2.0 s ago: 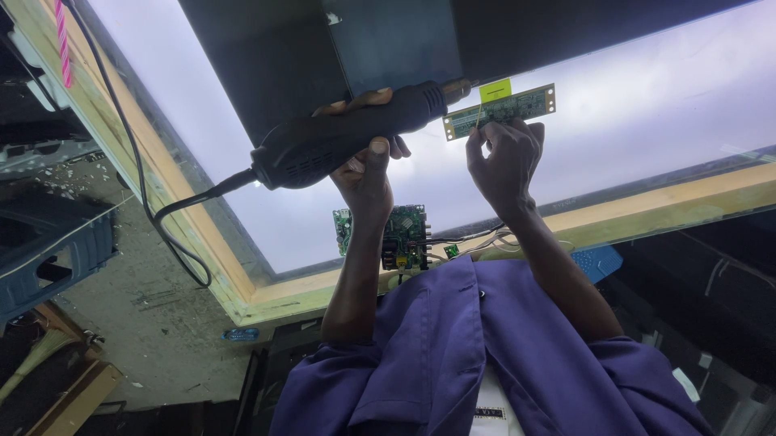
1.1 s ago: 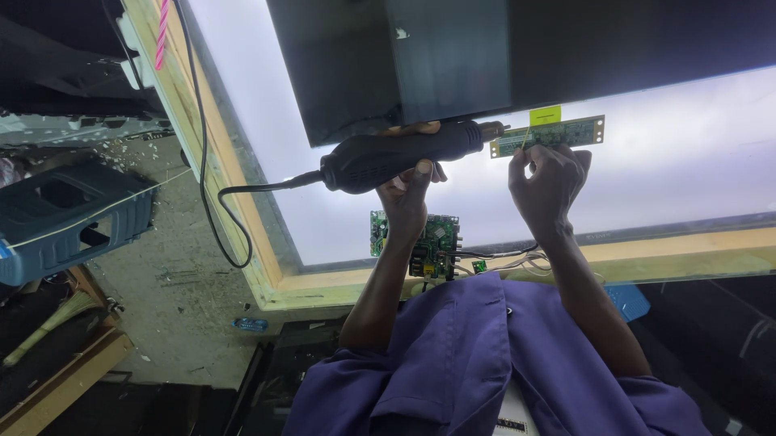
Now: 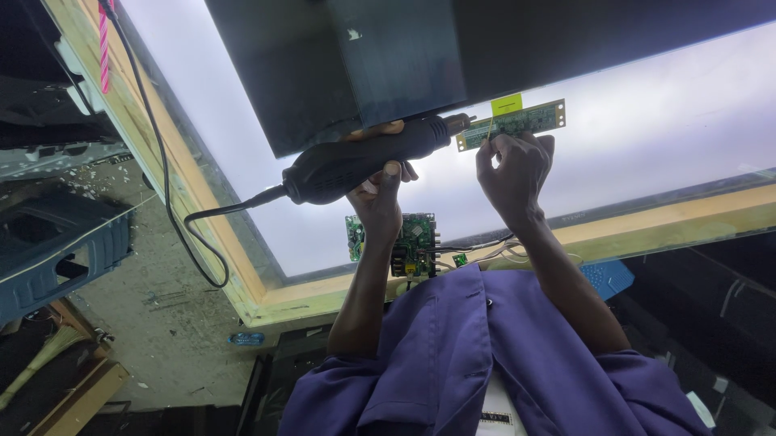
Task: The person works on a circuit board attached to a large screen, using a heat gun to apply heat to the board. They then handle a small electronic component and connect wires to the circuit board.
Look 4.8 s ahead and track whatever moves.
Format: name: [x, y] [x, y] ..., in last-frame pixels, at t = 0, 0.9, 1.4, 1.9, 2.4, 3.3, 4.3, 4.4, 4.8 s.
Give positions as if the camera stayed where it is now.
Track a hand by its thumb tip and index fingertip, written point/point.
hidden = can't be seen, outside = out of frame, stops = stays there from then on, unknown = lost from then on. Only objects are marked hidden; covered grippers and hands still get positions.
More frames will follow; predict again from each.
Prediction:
black corded heat gun: [370, 155] [370, 155] [370, 156] [374, 155] [378, 154] [380, 155] [440, 136] stops
left hand: [393, 162]/[399, 161] [393, 162]/[398, 161] [394, 164]/[397, 158] [396, 164]/[400, 157] [399, 164]/[400, 157] [403, 162]/[402, 156] [472, 135]/[461, 114] stops

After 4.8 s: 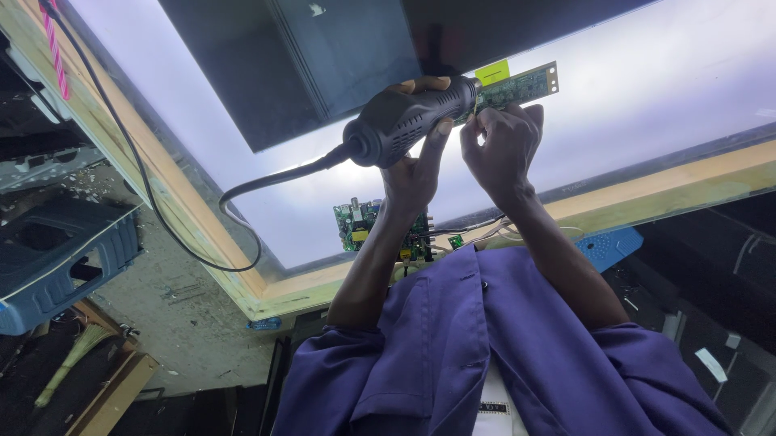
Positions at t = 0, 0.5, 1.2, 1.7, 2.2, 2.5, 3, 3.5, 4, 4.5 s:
left hand: [449, 112]/[434, 90] [451, 115]/[433, 91] [451, 115]/[439, 95] [457, 122]/[434, 88] [451, 124]/[421, 91] [452, 125]/[421, 91] [453, 124]/[423, 87] [454, 121]/[427, 89] [453, 122]/[433, 89] [460, 124]/[429, 89]

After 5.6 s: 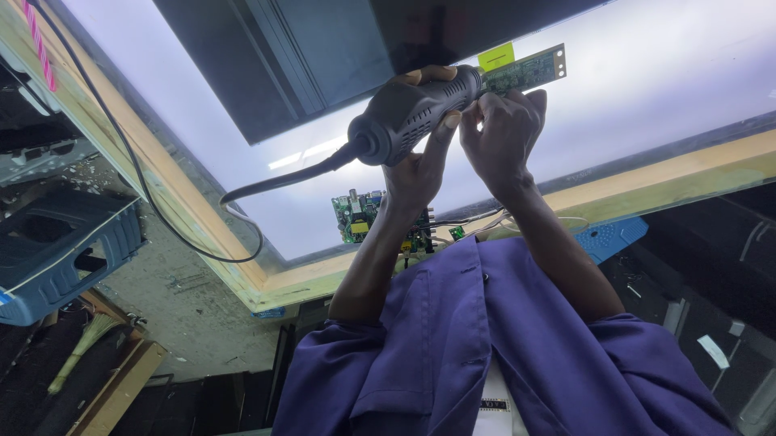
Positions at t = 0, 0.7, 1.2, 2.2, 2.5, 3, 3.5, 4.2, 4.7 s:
left hand: [452, 110]/[433, 77] [453, 105]/[446, 85] [459, 103]/[450, 84] [456, 104]/[448, 87] [456, 105]/[448, 87] [458, 105]/[451, 88] [458, 115]/[427, 79] stops

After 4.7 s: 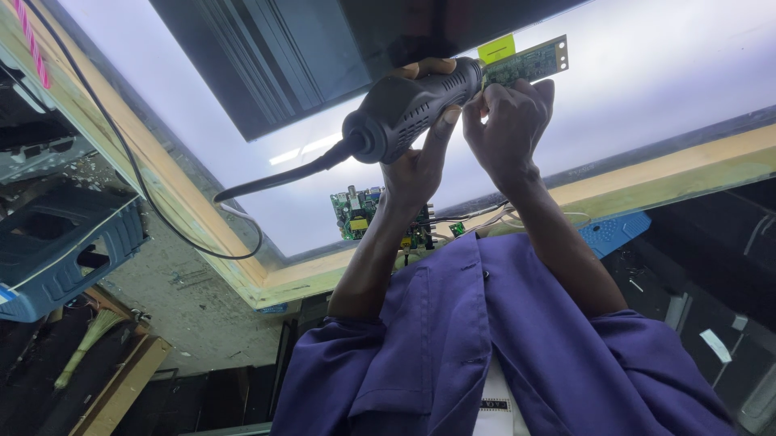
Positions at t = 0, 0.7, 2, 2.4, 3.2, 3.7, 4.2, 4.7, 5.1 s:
black corded heat gun: [415, 105] [415, 106] [260, 161] outside outside outside hidden hidden hidden
left hand: [455, 110]/[422, 73] [455, 110]/[422, 73] [291, 147]/[283, 136] outside outside outside [130, 70]/[130, 49] [358, 294]/[358, 289] [450, 277]/[445, 269]
right hand: [479, 98]/[482, 116] [480, 98]/[483, 117] [500, 100]/[507, 132] [606, 97]/[579, 120] [604, 89]/[577, 118] [602, 92]/[576, 121] [596, 97]/[569, 125] [598, 104]/[573, 135] [507, 212]/[513, 216]

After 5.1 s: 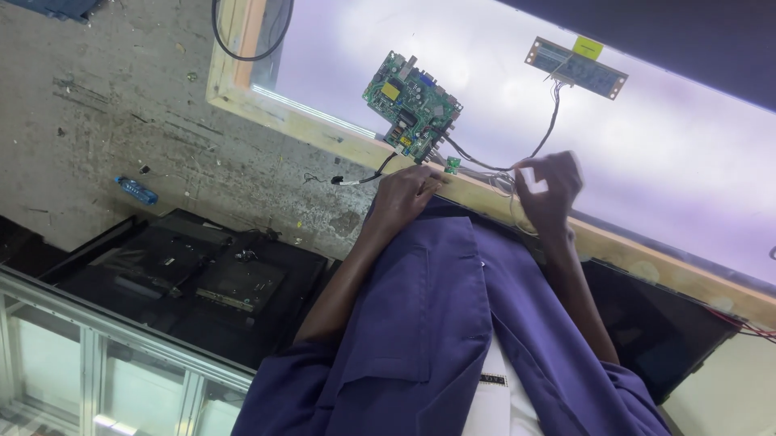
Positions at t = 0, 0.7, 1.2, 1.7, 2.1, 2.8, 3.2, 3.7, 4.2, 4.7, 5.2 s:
tiny green sensor board with red LED: [452, 165] [452, 165] [452, 165] [452, 165] [452, 165] [452, 165] [451, 191] [437, 186] [443, 177] [450, 192] [464, 199]
left hand: [439, 185]/[440, 177] [446, 191]/[444, 173] [321, 160]/[316, 166] [314, 162]/[276, 169] [294, 136]/[227, 145] [423, 178]/[430, 171] [452, 212]/[448, 189] [429, 195]/[427, 189] [429, 185]/[434, 174] [442, 200]/[443, 191] [453, 200]/[457, 196]
right hand: [523, 162]/[526, 166] [474, 187]/[478, 186] [470, 189]/[475, 188] [473, 188]/[477, 185] [473, 185]/[478, 183] [468, 181]/[468, 183] [461, 178]/[464, 177] [458, 177]/[463, 164] [434, 189]/[437, 183] [446, 196]/[450, 188] [458, 199]/[463, 193]

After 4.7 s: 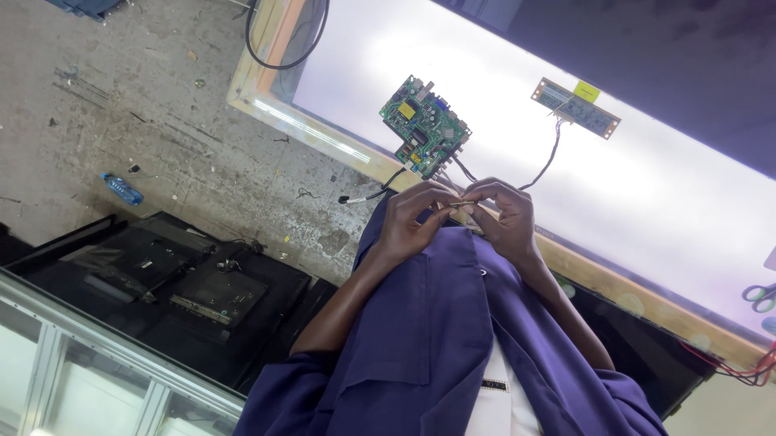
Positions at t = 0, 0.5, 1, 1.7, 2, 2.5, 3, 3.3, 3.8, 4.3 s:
tiny green sensor board with red LED: [460, 205] [477, 208] [485, 201] [484, 205] [485, 205] [485, 204] [488, 203] [488, 202] [487, 203] [495, 201]
left hand: [459, 206]/[460, 197] [473, 205]/[476, 201] [479, 196]/[482, 194] [478, 200]/[482, 198] [480, 200]/[484, 198] [480, 201]/[484, 197] [483, 200]/[487, 196] [485, 200]/[488, 195] [485, 200]/[487, 194] [494, 201]/[497, 196]
right hand: [461, 204]/[465, 197] [474, 207]/[478, 202] [481, 196]/[485, 197] [480, 202]/[484, 199] [478, 202]/[484, 199] [479, 201]/[484, 198] [483, 200]/[487, 198] [483, 199]/[488, 198] [480, 203]/[488, 197] [489, 198]/[494, 197]

